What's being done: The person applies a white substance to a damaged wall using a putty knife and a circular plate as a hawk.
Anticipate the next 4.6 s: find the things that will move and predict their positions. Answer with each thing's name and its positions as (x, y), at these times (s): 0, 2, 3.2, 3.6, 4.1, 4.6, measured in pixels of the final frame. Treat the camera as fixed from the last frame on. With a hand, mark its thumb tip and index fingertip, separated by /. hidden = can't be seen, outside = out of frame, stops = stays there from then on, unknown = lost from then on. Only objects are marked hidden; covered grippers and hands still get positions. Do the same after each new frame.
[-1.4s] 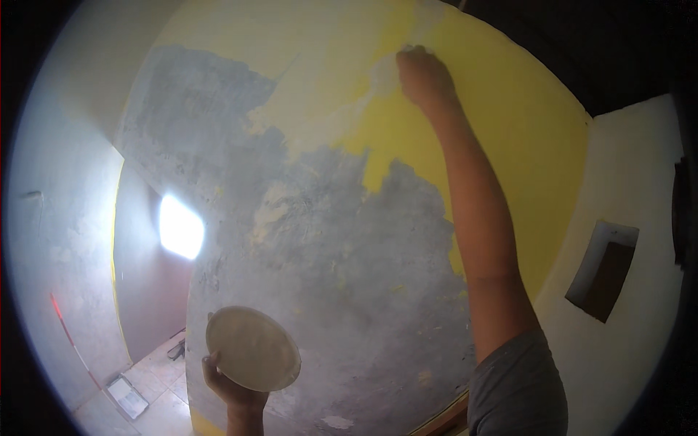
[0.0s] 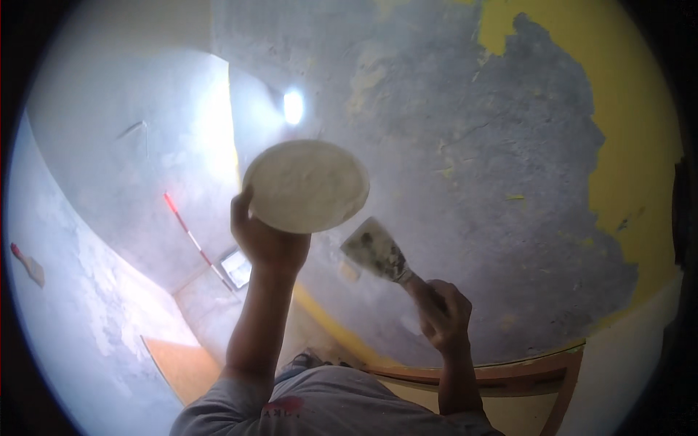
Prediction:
round plate of white putty: (306, 185) (318, 206) (304, 210) (295, 206) (299, 207) (332, 164)
metal putty knife: (390, 263) hidden outside hidden hidden hidden
left hand: (246, 188)/(280, 158) (261, 205)/(294, 178) (247, 209)/(283, 180) (237, 211)/(271, 181) (241, 211)/(277, 181) (265, 177)/(308, 139)

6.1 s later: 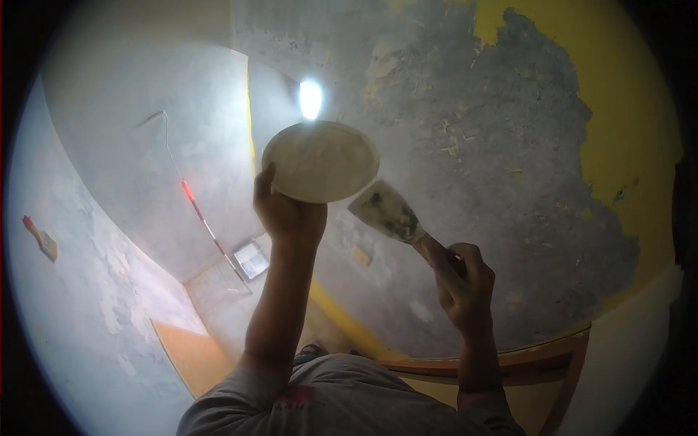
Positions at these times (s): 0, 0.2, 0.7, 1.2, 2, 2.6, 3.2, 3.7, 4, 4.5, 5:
round plate of white putty: (321, 161) (323, 165) (298, 169) (279, 211) (300, 220) (304, 224) (321, 198) (336, 133) (338, 117) (308, 156) (313, 161)
metal putty knife: (406, 226) (429, 217) (425, 209) (380, 236) (375, 225) (372, 234) (392, 224) (423, 121) (472, 10) hidden hidden
left hand: (269, 164)/(290, 135) (273, 164)/(298, 140) (244, 174)/(270, 149) (241, 230)/(262, 200) (264, 237)/(282, 212) (267, 229)/(290, 207) (281, 199)/(309, 177) (273, 133)/(302, 104) (266, 118)/(299, 87) (259, 160)/(282, 134) (287, 161)/(287, 147)
right hand: (442, 266)/(430, 238) (455, 261)/(450, 236) (439, 243)/(442, 222) (418, 247)/(406, 236) (401, 231)/(393, 220) (402, 241)/(394, 236) (422, 240)/(410, 234) (461, 161)/(425, 153) (508, 47)/(479, 43) unknown

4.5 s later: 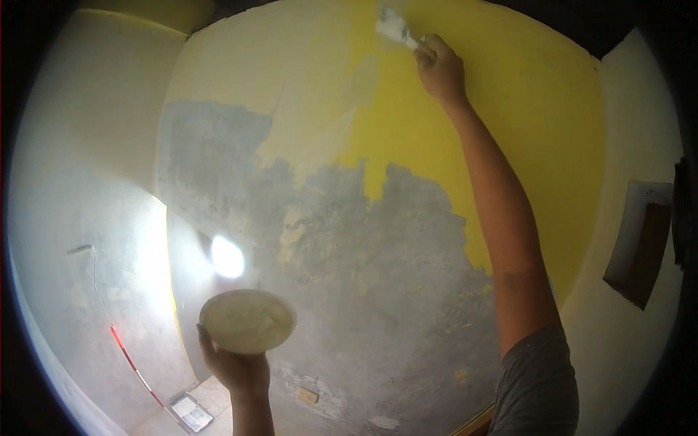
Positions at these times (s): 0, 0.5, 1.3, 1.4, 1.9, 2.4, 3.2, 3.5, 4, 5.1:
round plate of white putty: (248, 320) (249, 323) (278, 317) (279, 317) (286, 316) (272, 319) (282, 324) (269, 312) (272, 300) (251, 318)
metal putty knife: (405, 37) (399, 62) (385, 51) (379, 68) (377, 37) (387, 73) (380, 79) (377, 81) (308, 279) hidden
left hand: (207, 327)/(222, 303) (228, 325)/(224, 312) (235, 322)/(254, 300) (238, 322)/(255, 301) (238, 323)/(261, 299) (229, 324)/(249, 302) (251, 331)/(262, 309) (220, 320)/(241, 295) (233, 299)/(251, 276) (219, 324)/(231, 302)
right hand: (418, 51)/(424, 40) (433, 79)/(408, 62) (393, 77)/(393, 70) (390, 93)/(390, 85) (394, 56)/(395, 45) (411, 91)/(409, 80) (358, 35)/(363, 35) (338, 111)/(340, 106) (347, 316)/(329, 275) (436, 6)/outside

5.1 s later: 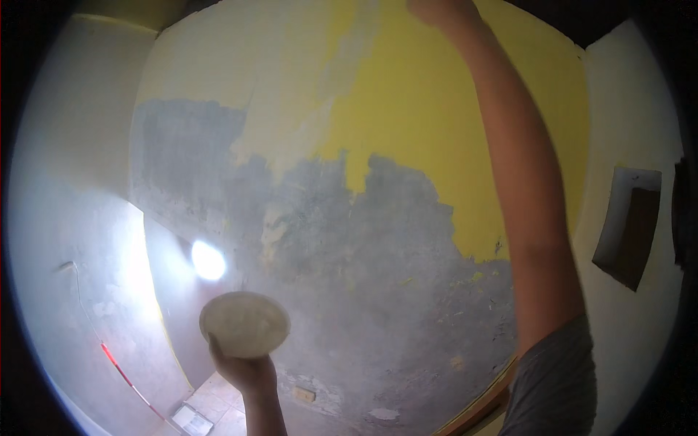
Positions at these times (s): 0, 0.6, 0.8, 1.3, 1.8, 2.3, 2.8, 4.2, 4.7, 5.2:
round plate of white putty: (244, 324) (269, 335) (288, 337) (259, 338) (265, 330) (258, 328) (233, 318) (235, 344) (230, 340) (256, 329)
metal putty knife: hidden hidden hidden hidden hidden hidden (254, 340) hidden hidden (291, 348)
left hand: (213, 334)/(223, 308) (239, 346)/(249, 326) (255, 345)/(269, 325) (229, 351)/(240, 328) (225, 344)/(236, 316) (219, 338)/(229, 310) (194, 329)/(210, 302) (202, 356)/(210, 332) (198, 354)/(206, 329) (212, 341)/(232, 312)
right hand: outside outside outside outside (319, 48)/(321, 41) (297, 121)/(299, 120) (297, 371)/(274, 338) (337, 45)/(342, 47) (300, 153)/(300, 156) (334, 382)/(306, 358)

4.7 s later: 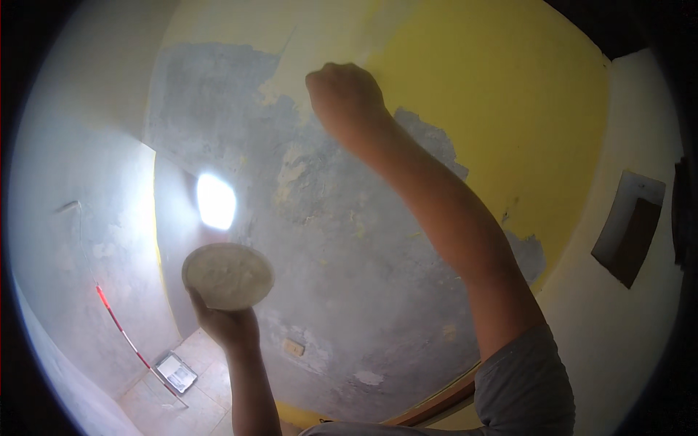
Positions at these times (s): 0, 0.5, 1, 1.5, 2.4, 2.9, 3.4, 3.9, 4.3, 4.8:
round plate of white putty: (228, 276) (256, 265) (240, 265) (252, 292) (266, 297) (274, 294) (281, 269) (276, 261) (264, 270) (282, 272)
metal putty knife: hidden (292, 283) (329, 286) (342, 290) (305, 307) (306, 306) (331, 246) (386, 68) (375, 85) (371, 89)
left hand: (193, 288)/(204, 262) (209, 274)/(235, 245) (196, 273)/(217, 243) (202, 299)/(230, 270) (228, 297)/(251, 277) (235, 298)/(256, 278) (232, 272)/(260, 248) (223, 266)/(250, 237) (210, 276)/(236, 247) (232, 274)/(257, 250)
right hand: (328, 93)/(328, 95) (330, 325)/(306, 295) (376, 312)/(362, 289) (376, 294)/(363, 291) (343, 307)/(329, 307) (345, 307)/(331, 307) (372, 271)/(349, 268) (408, 102)/(404, 87) (401, 111)/(386, 90) (393, 111)/(384, 94)

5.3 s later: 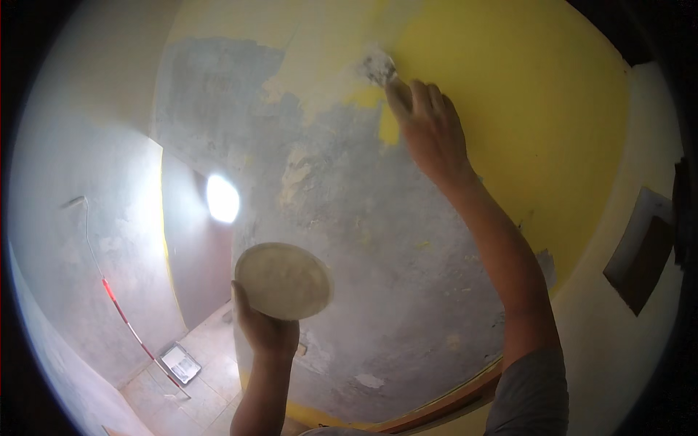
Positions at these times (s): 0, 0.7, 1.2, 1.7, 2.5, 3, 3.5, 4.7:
round plate of white putty: (284, 281) (284, 266) (267, 262) (260, 251) (264, 266) (258, 275) (249, 274) (270, 279)
metal putty knife: (386, 77) (409, 64) (423, 45) (446, 17) outside outside (428, 7) hidden
left hand: (237, 283)/(264, 257) (233, 269)/(260, 243) (219, 265)/(244, 238) (209, 257)/(231, 230) (210, 274)/(231, 245) (211, 285)/(230, 257) (201, 286)/(220, 258) (226, 288)/(248, 264)
right hand: (411, 106)/(403, 87) (436, 91)/(420, 72) (452, 57)/(430, 39) (477, 31)/(456, 18) outside outside (423, 35)/(427, 27) outside

